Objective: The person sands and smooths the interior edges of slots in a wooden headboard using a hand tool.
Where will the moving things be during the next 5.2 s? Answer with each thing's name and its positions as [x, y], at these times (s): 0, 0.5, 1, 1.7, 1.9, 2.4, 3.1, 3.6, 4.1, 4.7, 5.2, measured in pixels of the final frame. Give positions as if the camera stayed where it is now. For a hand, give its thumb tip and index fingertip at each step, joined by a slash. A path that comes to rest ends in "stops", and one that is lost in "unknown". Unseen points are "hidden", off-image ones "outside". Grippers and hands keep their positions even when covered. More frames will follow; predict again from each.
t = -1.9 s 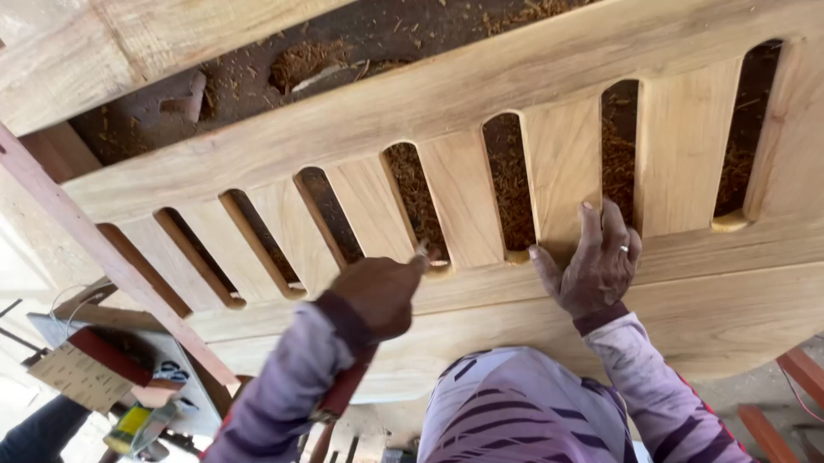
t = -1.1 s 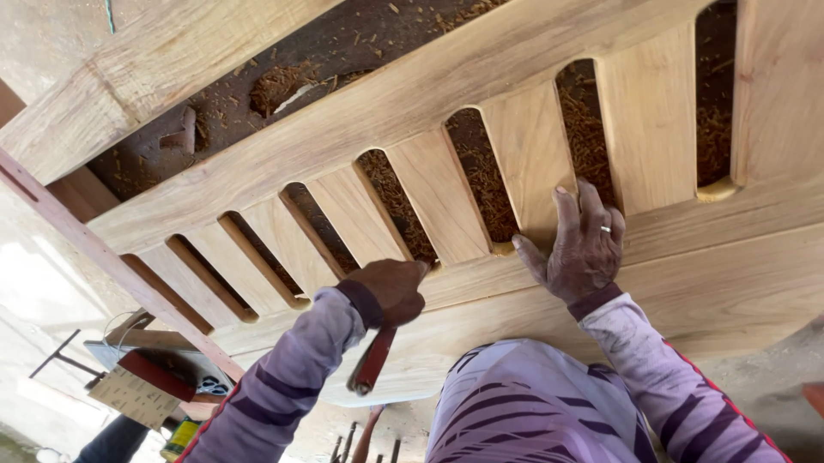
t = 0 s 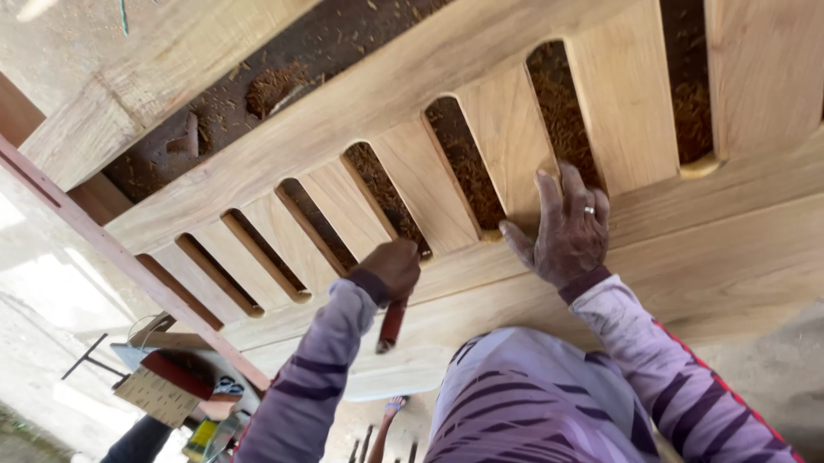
reddish-brown sandpaper stick: [397, 304] [383, 312] [391, 307] [398, 303] [382, 324] [393, 334] [396, 336] [400, 340] [369, 328] [392, 297] [372, 305]
left hand: [418, 260]/[411, 275] [413, 257]/[411, 267] [412, 275]/[414, 273] [422, 263]/[417, 263] [408, 283]/[415, 270] [407, 284]/[417, 264] [409, 292]/[421, 261] [407, 292]/[418, 253] [386, 281]/[402, 238] [407, 267]/[406, 269] [410, 256]/[404, 265]

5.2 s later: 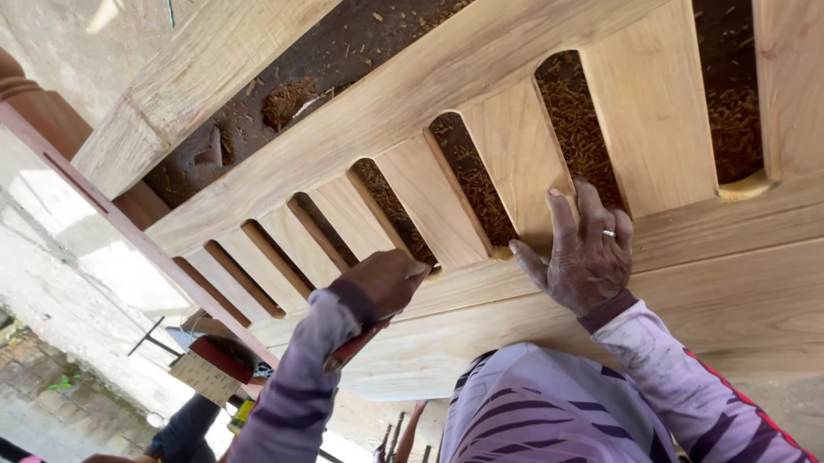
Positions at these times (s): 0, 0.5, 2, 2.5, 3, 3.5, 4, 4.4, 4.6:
reddish-brown sandpaper stick: [381, 322] [408, 315] [388, 320] [389, 341] [412, 317] [381, 332] [416, 331] [405, 350] [415, 355]
left hand: [420, 273]/[416, 280] [430, 278]/[429, 288] [427, 280]/[435, 287] [423, 288]/[432, 291] [434, 281]/[432, 286] [414, 275]/[406, 293] [431, 288]/[432, 292] [433, 288]/[440, 291] [435, 289]/[433, 296]

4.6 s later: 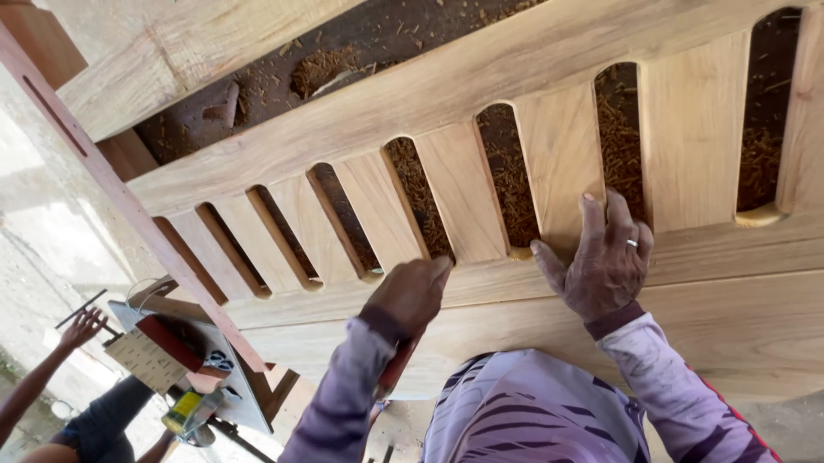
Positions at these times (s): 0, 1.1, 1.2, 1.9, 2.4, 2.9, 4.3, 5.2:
reddish-brown sandpaper stick: [415, 334] [393, 294] [411, 287] [406, 286] [406, 286] [395, 310] [440, 315] [449, 313]
left hand: [446, 270]/[440, 277] [428, 263]/[422, 278] [440, 258]/[428, 265] [435, 259]/[426, 262] [434, 262]/[427, 267] [424, 274]/[425, 274] [454, 276]/[453, 275] [455, 273]/[459, 272]
right hand: [535, 242]/[590, 197] [536, 240]/[590, 195] [537, 239]/[591, 194] [535, 241]/[589, 195] [538, 242]/[593, 196] [538, 241]/[593, 195] [543, 236]/[596, 187] [546, 232]/[601, 182]

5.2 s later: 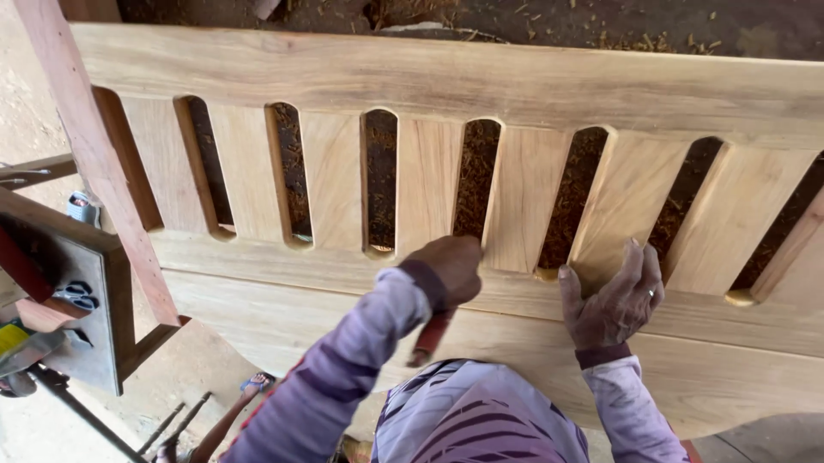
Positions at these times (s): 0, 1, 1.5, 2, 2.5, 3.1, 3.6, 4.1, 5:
reddish-brown sandpaper stick: [444, 313] [450, 329] [454, 332] [423, 312] [412, 308] [413, 315] [414, 303] [423, 324] [406, 306]
left hand: [465, 276]/[464, 276] [463, 271]/[460, 273] [454, 279]/[456, 249] [444, 285]/[465, 242] [435, 275]/[456, 241] [434, 290]/[468, 242] [433, 272]/[464, 232] [435, 298]/[465, 242] [437, 271]/[461, 240]

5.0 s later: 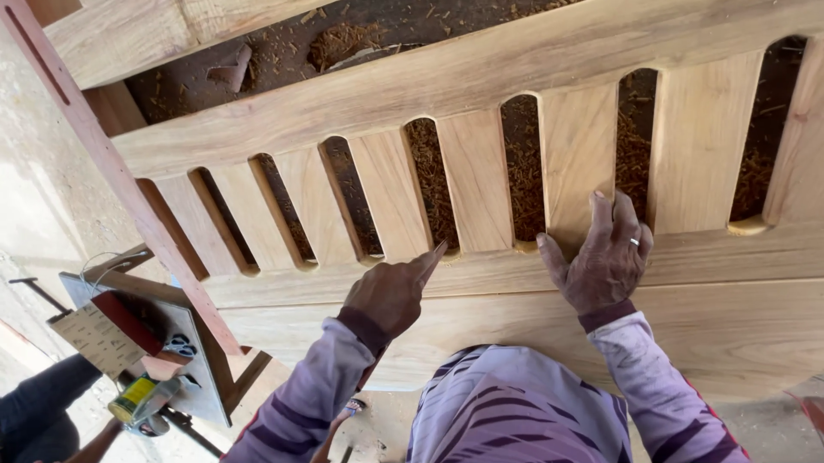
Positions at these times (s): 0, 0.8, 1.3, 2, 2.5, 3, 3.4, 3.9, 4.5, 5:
reddish-brown sandpaper stick: [400, 316] [405, 311] [401, 318] [409, 270] [405, 256] [409, 262] [401, 271] [413, 310] [403, 311] [414, 328]
left hand: [420, 278]/[440, 243] [427, 260]/[435, 246] [421, 271]/[435, 240] [429, 246]/[422, 251] [440, 244]/[425, 246] [439, 242]/[422, 246] [429, 252]/[421, 262] [435, 280]/[447, 239] [429, 280]/[447, 246] [436, 282]/[454, 242]
right hand: [540, 236]/[600, 196] [541, 234]/[603, 189] [541, 233]/[600, 191] [539, 233]/[598, 188] [542, 237]/[605, 191] [543, 234]/[608, 191] [547, 238]/[610, 192] [554, 238]/[618, 192] [558, 235]/[621, 192] [560, 231]/[624, 188]

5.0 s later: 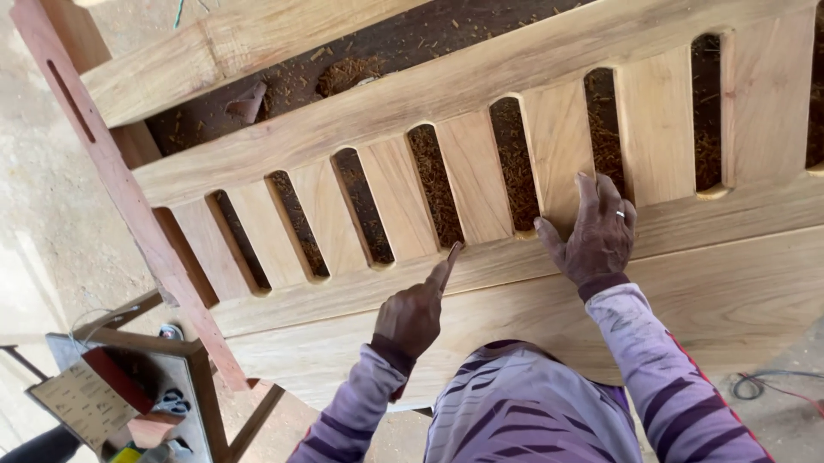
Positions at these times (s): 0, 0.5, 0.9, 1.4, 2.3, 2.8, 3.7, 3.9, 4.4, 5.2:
reddish-brown sandpaper stick: [424, 320] [430, 319] [430, 312] [431, 301] [406, 314] [403, 308] [436, 317] [435, 314] [430, 314] [429, 304]
left hand: [438, 276]/[450, 238] [442, 292]/[453, 250] [444, 288]/[443, 249] [445, 284]/[455, 245] [407, 284]/[399, 257] [404, 281]/[396, 252] [447, 302]/[447, 270] [446, 293]/[446, 262] [448, 299]/[451, 271] [448, 289]/[456, 252]
right hand: [540, 222]/[584, 175] [543, 223]/[587, 177] [546, 227]/[589, 179] [552, 223]/[593, 181] [540, 229]/[565, 200] [453, 294]/[453, 260] [529, 251]/[541, 237] stops

